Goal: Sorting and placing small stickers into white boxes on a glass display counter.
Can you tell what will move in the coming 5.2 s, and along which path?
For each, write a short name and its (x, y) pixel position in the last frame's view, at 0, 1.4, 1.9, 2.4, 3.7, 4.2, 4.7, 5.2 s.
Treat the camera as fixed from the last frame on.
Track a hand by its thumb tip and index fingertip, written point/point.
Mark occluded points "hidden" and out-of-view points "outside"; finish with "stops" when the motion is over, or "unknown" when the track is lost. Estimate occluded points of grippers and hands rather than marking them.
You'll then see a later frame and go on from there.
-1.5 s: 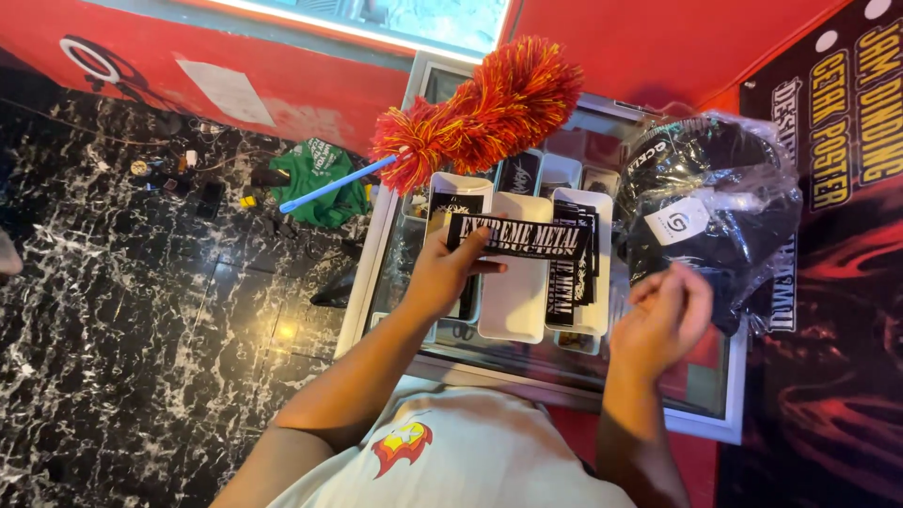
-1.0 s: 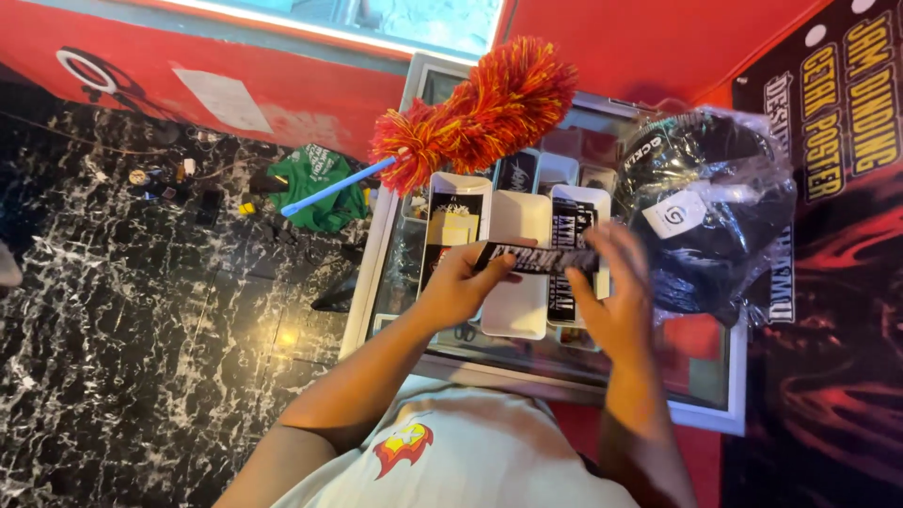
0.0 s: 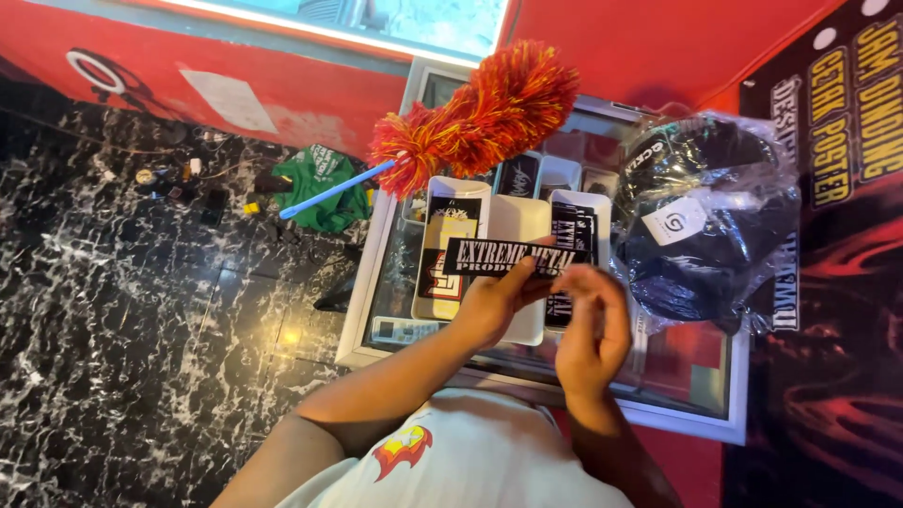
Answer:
black Extreme Metal sticker: (512, 258) (568, 256) (568, 303) (587, 285) (574, 269) (573, 278) stops
small black sticker with red and white logo: (440, 275) (440, 275) (440, 275) (440, 275) (440, 275) (454, 261) (489, 264) (538, 267)
left hand: (538, 261)/(544, 262) (499, 234)/(515, 228) (521, 270)/(525, 280) (511, 235)/(503, 196) (450, 250)/(461, 216) (453, 234)/(455, 226) (455, 241)/(453, 226) (535, 250)/(538, 264)
right hand: (585, 294)/(586, 272) (659, 293)/(689, 277) (565, 299)/(571, 273) (581, 289)/(571, 269) (568, 273)/(582, 257) (559, 270)/(570, 255) (557, 268)/(564, 255) (603, 267)/(593, 244)

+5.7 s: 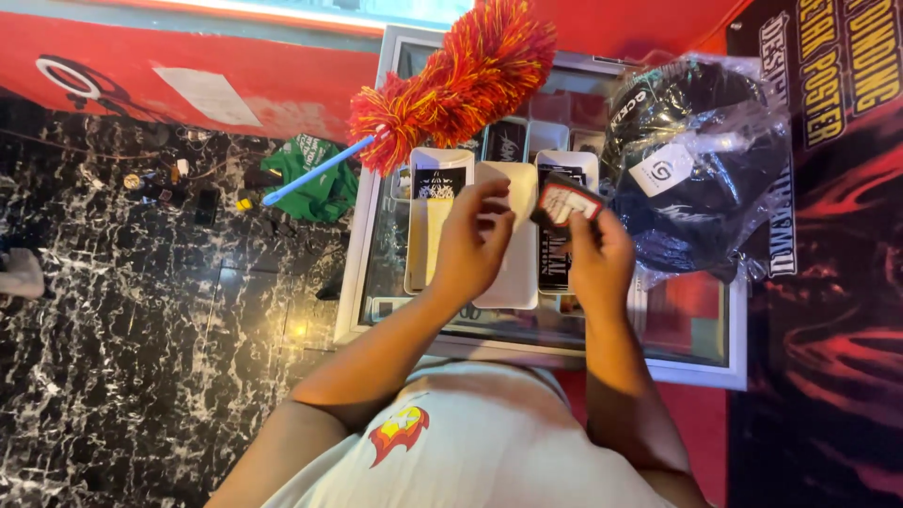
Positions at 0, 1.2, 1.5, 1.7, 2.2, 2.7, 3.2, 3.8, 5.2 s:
small black sticker with red and white logo: (567, 205) (523, 228) (548, 212) (545, 226) (532, 232) (556, 229) (522, 223) (580, 220) (482, 205)
yellow-backed sticker: (435, 233) (435, 233) (435, 233) (435, 233) (435, 233) (435, 233) (435, 233) (435, 233) (491, 184)
left hand: (509, 214)/(506, 184) (526, 216)/(532, 211) (497, 199)/(509, 179) (505, 198)/(516, 189) (533, 224)/(540, 221) (524, 218)/(544, 209) (512, 217)/(514, 210) (437, 213)/(442, 189) (473, 192)/(477, 167)
right hand: (576, 212)/(568, 212) (562, 222)/(569, 195) (561, 218)/(555, 218) (557, 229)/(552, 227) (544, 226)/(536, 212) (553, 221)/(543, 216) (564, 232)/(563, 218) (594, 223)/(596, 198) (535, 188)/(557, 159)

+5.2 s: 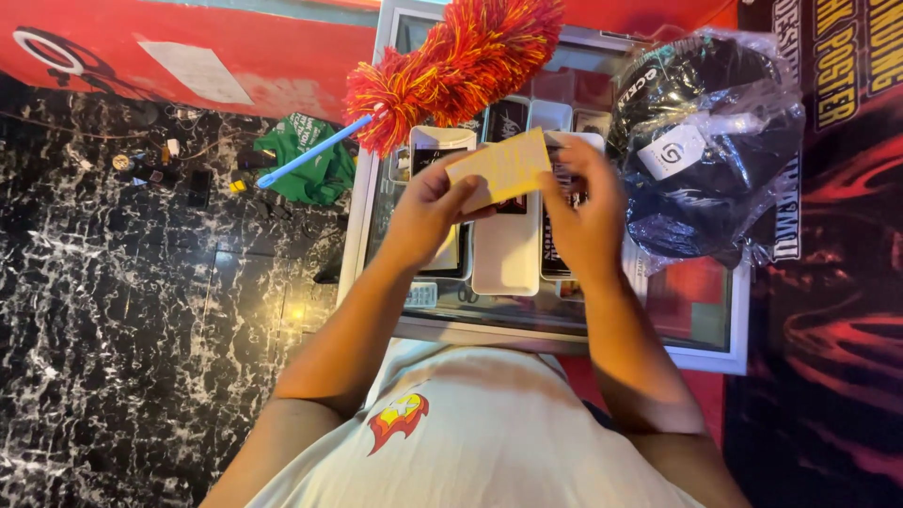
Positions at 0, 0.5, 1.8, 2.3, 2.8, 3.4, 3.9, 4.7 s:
yellow-backed sticker: (499, 169) (518, 212) (519, 202) (538, 184) (524, 195) (520, 205) (531, 217) (527, 225)
left hand: (477, 177)/(481, 151) (509, 209)/(523, 187) (512, 196)/(507, 219) (485, 182)/(484, 155) (503, 186)/(511, 180) (500, 199)/(503, 177) (506, 199)/(502, 171) (520, 213)/(532, 203)
right hand: (542, 173)/(565, 144) (576, 208)/(555, 194) (559, 206)/(546, 193) (568, 194)/(565, 176) (547, 198)/(550, 174) (535, 214)/(532, 196) (545, 218)/(541, 201) (538, 213)/(528, 194)

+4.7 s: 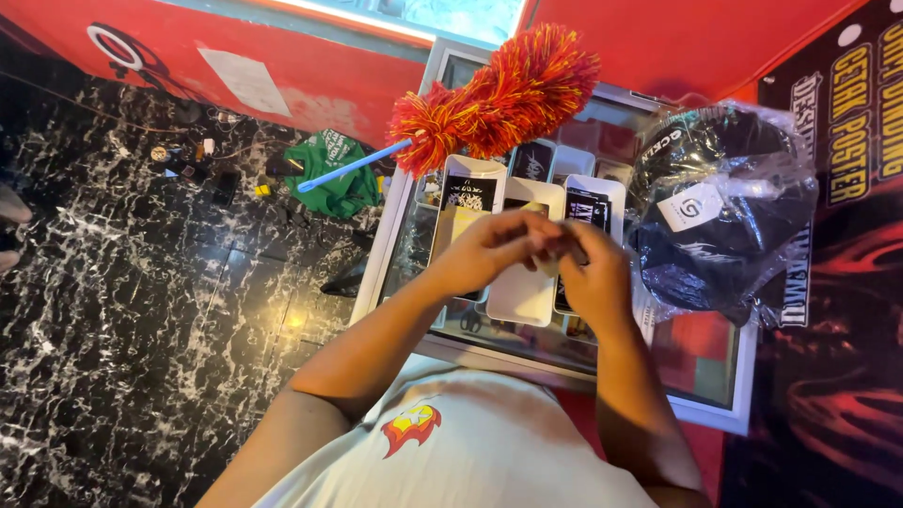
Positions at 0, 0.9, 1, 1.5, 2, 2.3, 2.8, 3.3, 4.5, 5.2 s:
yellow-backed sticker: (553, 251) (523, 222) (520, 223) (520, 223) hidden hidden hidden hidden hidden hidden
yellow-backed sticker: (460, 226) (460, 226) (460, 226) (459, 224) (519, 216) (537, 222) (568, 225) (542, 225) (533, 217) (550, 242)
left hand: (546, 241)/(558, 232) (461, 241)/(466, 210) (460, 239)/(463, 210) (464, 204)/(463, 191) (508, 224)/(525, 203) (512, 216)/(526, 209) (529, 213)/(515, 177) (531, 229)/(532, 241) (509, 222)/(504, 207) (507, 206)/(512, 194)
right hand: (560, 243)/(554, 224) (535, 232)/(538, 214) (532, 231)/(535, 215) (532, 229)/(531, 216) (581, 221)/(569, 215) (564, 233)/(584, 196) (597, 244)/(595, 226) (569, 228)/(574, 209) (588, 234)/(587, 222) (561, 248)/(564, 234)

